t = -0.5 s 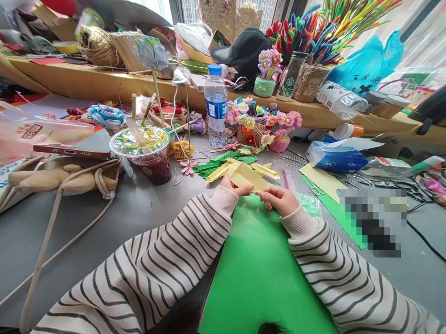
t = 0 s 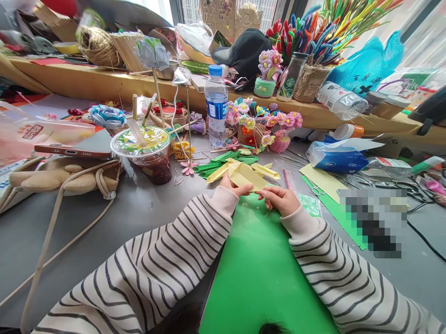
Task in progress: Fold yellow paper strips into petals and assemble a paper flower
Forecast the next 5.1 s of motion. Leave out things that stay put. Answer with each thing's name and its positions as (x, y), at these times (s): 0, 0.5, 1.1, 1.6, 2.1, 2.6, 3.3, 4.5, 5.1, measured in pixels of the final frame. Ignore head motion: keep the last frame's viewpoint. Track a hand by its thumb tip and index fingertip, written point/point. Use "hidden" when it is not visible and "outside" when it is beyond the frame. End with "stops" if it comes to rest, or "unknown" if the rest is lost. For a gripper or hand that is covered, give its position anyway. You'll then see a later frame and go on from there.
small yellow paper piece: (247, 177) (247, 177) (252, 174) (254, 174) (255, 174) stops
left hand: (256, 186)/(244, 173) (255, 187)/(243, 173) (251, 180)/(235, 173) (254, 185)/(241, 175) (253, 186)/(241, 175) (254, 189)/(242, 176) (261, 194)/(249, 178) stops
right hand: (260, 191)/(258, 196) (260, 192)/(259, 196) (263, 190)/(263, 197) (267, 189)/(264, 177) (264, 194)/(257, 191) (259, 197)/(256, 194) (261, 192)/(262, 191) (260, 191)/(260, 194) (260, 190)/(263, 197)

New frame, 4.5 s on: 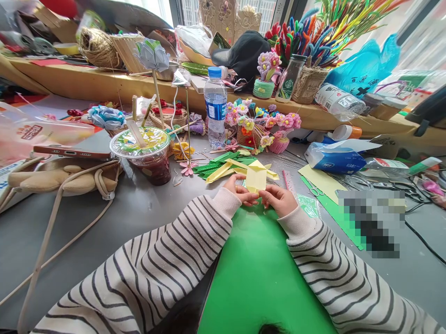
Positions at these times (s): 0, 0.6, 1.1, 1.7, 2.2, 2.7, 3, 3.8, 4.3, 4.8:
small yellow paper piece: (256, 177) (257, 176) (257, 177) (263, 183) (269, 183) (257, 177) stops
left hand: (261, 196)/(248, 180) (263, 196)/(249, 181) (263, 200)/(250, 184) (264, 207)/(254, 187) (266, 206)/(255, 187) (262, 196)/(250, 182) stops
right hand: (259, 192)/(259, 195) (259, 191)/(262, 197) (259, 192)/(266, 200) (256, 197)/(252, 196) (259, 192)/(264, 207) (260, 193)/(265, 198) (267, 184)/(265, 191) (263, 188)/(261, 189) (264, 186)/(262, 189) (260, 191)/(263, 197)

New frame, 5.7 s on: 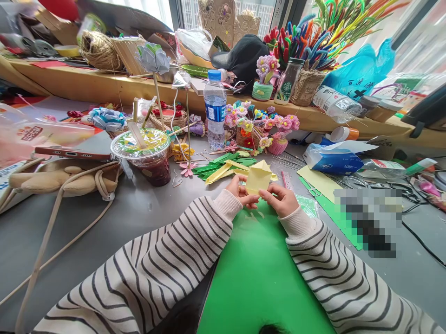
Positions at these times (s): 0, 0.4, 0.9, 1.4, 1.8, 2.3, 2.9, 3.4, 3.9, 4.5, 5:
small yellow paper piece: (258, 177) (260, 178) (258, 189) (253, 192) stops
left hand: (263, 197)/(249, 184) (254, 186)/(247, 180) (251, 183)/(251, 183) (249, 177)/(254, 185) (250, 179)/(253, 184) (251, 182)/(253, 182) (251, 182)/(253, 186) (254, 187)/(252, 187) (252, 188)/(251, 187) (251, 187)/(250, 188) (252, 184)/(248, 185)
right hand: (260, 192)/(266, 200) (272, 180)/(265, 191) (268, 184)/(267, 186) (263, 190)/(258, 183) (263, 190)/(257, 185) (263, 189)/(257, 181) (261, 192)/(256, 186) (263, 188)/(260, 188) (263, 188)/(260, 188) (262, 190)/(261, 191) (263, 188)/(263, 191)

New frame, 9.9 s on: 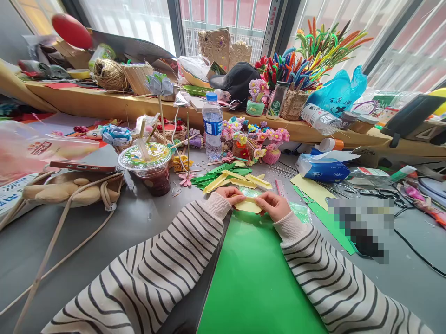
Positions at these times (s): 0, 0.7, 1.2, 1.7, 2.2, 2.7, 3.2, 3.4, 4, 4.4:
right hand: (256, 200)/(257, 203) (254, 201)/(255, 205) (258, 196)/(254, 207) (256, 199)/(252, 204) (257, 195)/(256, 208) (254, 199)/(253, 206) (255, 199)/(253, 206) (255, 198)/(253, 203) (261, 194)/(257, 199) (263, 192)/(262, 197)

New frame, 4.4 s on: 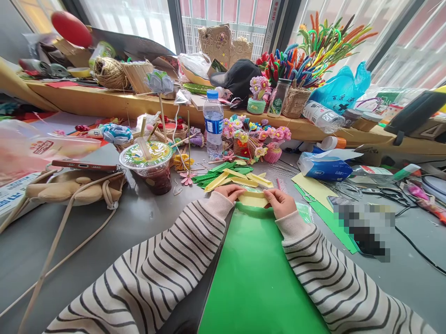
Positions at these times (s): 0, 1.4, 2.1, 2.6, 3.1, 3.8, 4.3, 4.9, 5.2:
small yellow paper piece: (253, 199) (253, 193) (245, 188) (249, 194) (250, 197) (248, 200) (252, 202) (253, 200) (251, 198)
left hand: (244, 191)/(245, 192) (247, 190)/(246, 190) (252, 193)/(248, 190) (246, 189)/(241, 187) (252, 198)/(243, 193) (250, 188)/(249, 199) (254, 194)/(251, 199) (253, 195)/(249, 198) (251, 198)/(252, 193)
right hand: (264, 191)/(262, 196) (255, 198)/(254, 200) (255, 199)/(254, 200) (258, 197)/(257, 198) (256, 200)/(257, 198) (255, 200)/(248, 195) (258, 195)/(250, 199) stops

